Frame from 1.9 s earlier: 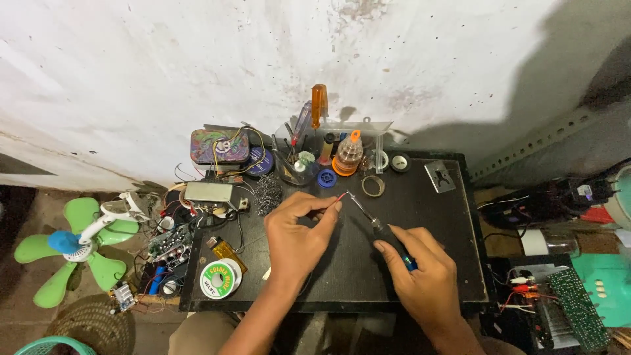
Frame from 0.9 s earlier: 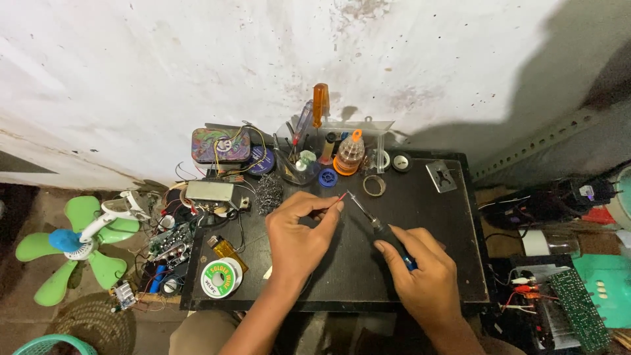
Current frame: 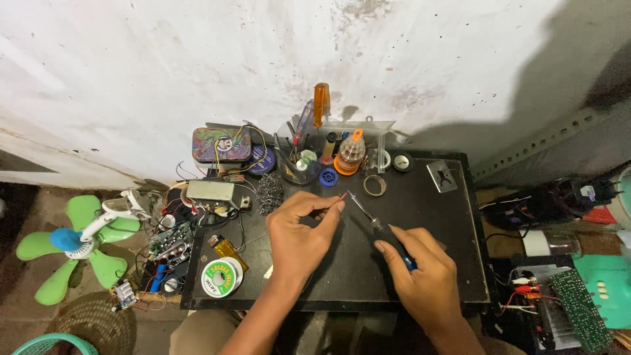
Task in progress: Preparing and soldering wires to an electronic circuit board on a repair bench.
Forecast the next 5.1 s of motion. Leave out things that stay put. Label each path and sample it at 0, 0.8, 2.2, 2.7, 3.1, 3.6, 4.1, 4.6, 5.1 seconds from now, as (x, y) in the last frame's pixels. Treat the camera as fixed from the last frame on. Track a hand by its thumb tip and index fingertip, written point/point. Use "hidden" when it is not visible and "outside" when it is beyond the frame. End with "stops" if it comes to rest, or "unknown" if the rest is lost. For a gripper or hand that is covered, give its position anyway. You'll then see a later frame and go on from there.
left hand: (338, 204)/(341, 201) (338, 204)/(339, 200) (331, 197)/(334, 194) stops

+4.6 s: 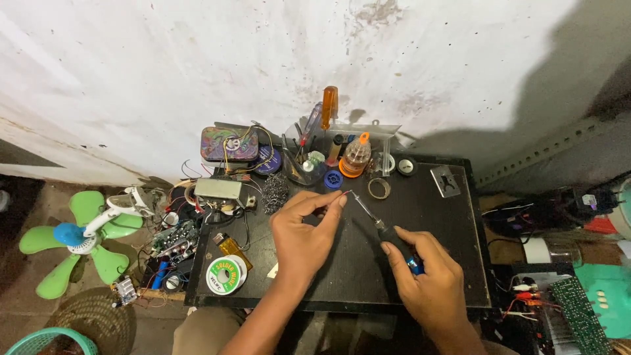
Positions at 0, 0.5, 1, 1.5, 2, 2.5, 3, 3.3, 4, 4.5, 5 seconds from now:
short red wire: (321, 211) (320, 211) (320, 211) (320, 211) (321, 211) (321, 210) (320, 210) (316, 248) (309, 246) (306, 246) (315, 250)
left hand: (342, 200)/(342, 194) (342, 200)/(342, 194) (342, 200)/(342, 194) (342, 200)/(341, 194) (343, 200)/(341, 195) (343, 200)/(342, 195) (339, 199)/(340, 195) (335, 198)/(338, 195) (332, 205)/(336, 202) (332, 203)/(338, 206) (334, 204)/(339, 209)

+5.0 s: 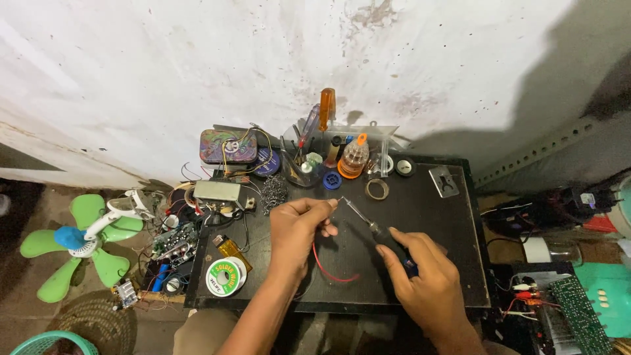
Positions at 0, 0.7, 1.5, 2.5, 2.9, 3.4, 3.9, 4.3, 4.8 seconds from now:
blue and black soldering iron: (387, 241) (386, 240) (386, 240) (422, 225) (419, 228) (419, 226) (418, 227) (453, 213) (444, 216)
short red wire: (314, 250) (313, 249) (314, 250) (331, 223) (355, 226) (294, 208) (354, 231) (314, 255) hidden
left hand: (333, 205)/(337, 210) (332, 204)/(337, 208) (333, 203)/(336, 211) (356, 216)/(355, 212) (359, 228)/(357, 224) (358, 237)/(356, 238) (355, 231)/(353, 230) (311, 190)/(316, 183) (291, 218)/(292, 213)
right hand: (381, 249)/(389, 233) (380, 249)/(389, 231) (380, 249)/(390, 233) (416, 237)/(429, 221) (414, 238)/(425, 222) (413, 236)/(423, 220) (413, 236)/(423, 220) (454, 223)/(457, 217) (444, 226)/(446, 218)

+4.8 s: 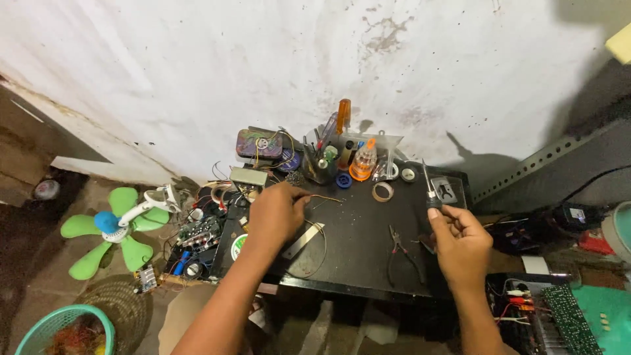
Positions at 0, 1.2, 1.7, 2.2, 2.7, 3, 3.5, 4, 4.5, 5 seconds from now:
blue and black soldering iron: (435, 205) (435, 214) (437, 217) (459, 212) (456, 212) (465, 211) (462, 205) (394, 226) (375, 236) (382, 250)
black-handled pliers: (399, 249) (399, 249) (382, 246) (363, 246) stops
small brown piece of sandpaper: (428, 243) (428, 243) (428, 243) (428, 243) (428, 243) (428, 243) (428, 243) (425, 241) (421, 240) (423, 208)
left hand: (307, 200)/(308, 197) (359, 227)/(349, 225) (371, 255)/(358, 254) (348, 253)/(341, 249) (339, 214)/(327, 213) (352, 225)/(348, 221) (349, 220)/(343, 213) (394, 252)/(391, 218) (374, 242)/(391, 250) (383, 255)/(386, 270)
right hand: (434, 212)/(437, 208) (434, 222)/(439, 215) (430, 226)/(438, 221) (456, 219)/(465, 217) (452, 219)/(461, 218) (460, 216)/(469, 218) (455, 207)/(465, 209) (385, 233)/(387, 228) (424, 238)/(432, 244) (427, 213)/(429, 200)

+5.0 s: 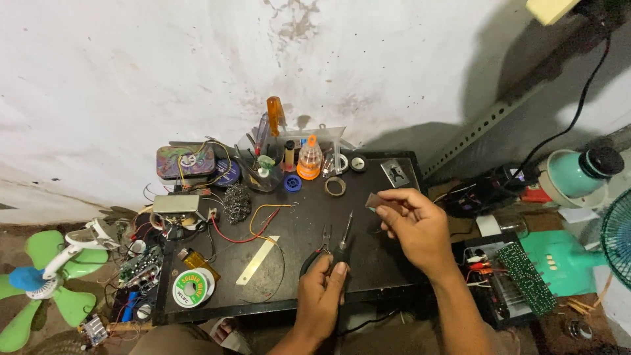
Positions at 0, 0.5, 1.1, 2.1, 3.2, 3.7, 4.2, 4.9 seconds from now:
small brown piece of sandpaper: (376, 202) (362, 209) (372, 197) (361, 204) (357, 204) (370, 196) (358, 207) (364, 203)
left hand: (342, 265)/(348, 278) (348, 267)/(344, 285) (345, 264)/(343, 283) (344, 263)/(350, 281) (340, 260)/(351, 285) (341, 260)/(351, 286) (339, 262)/(348, 287) (334, 258)/(338, 292)
right hand: (379, 211)/(380, 197) (368, 212)/(365, 202) (377, 201)/(376, 191) (367, 207)/(365, 196) (365, 206)/(361, 197) (377, 199)/(376, 189) (366, 209)/(364, 200) (372, 207)/(370, 196)

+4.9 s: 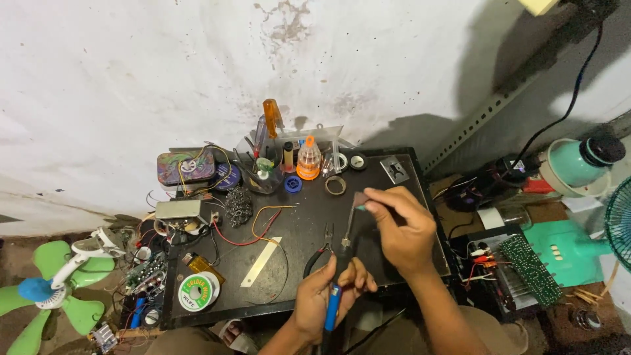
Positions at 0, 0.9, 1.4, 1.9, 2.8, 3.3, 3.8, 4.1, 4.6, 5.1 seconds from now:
small brown piece of sandpaper: (361, 199) (363, 194) (375, 194) (359, 203) (374, 190) (361, 201) (368, 197) (359, 208) (358, 203) (361, 197)
left hand: (334, 255)/(340, 288) (333, 255)/(335, 286) (337, 257)/(350, 282) (346, 259)/(345, 277) (350, 261)/(343, 260) (351, 262)/(341, 260) (352, 262)/(340, 261) (353, 263)/(339, 266) (353, 262)/(348, 263) (349, 261)/(359, 264)
right hand: (369, 203)/(367, 192) (370, 198)/(368, 187) (383, 196)/(382, 185) (368, 205)/(366, 196) (383, 191)/(380, 183) (369, 205)/(368, 196) (376, 200)/(371, 193) (367, 210)/(363, 202) (367, 206)/(364, 195) (369, 199)/(366, 189)

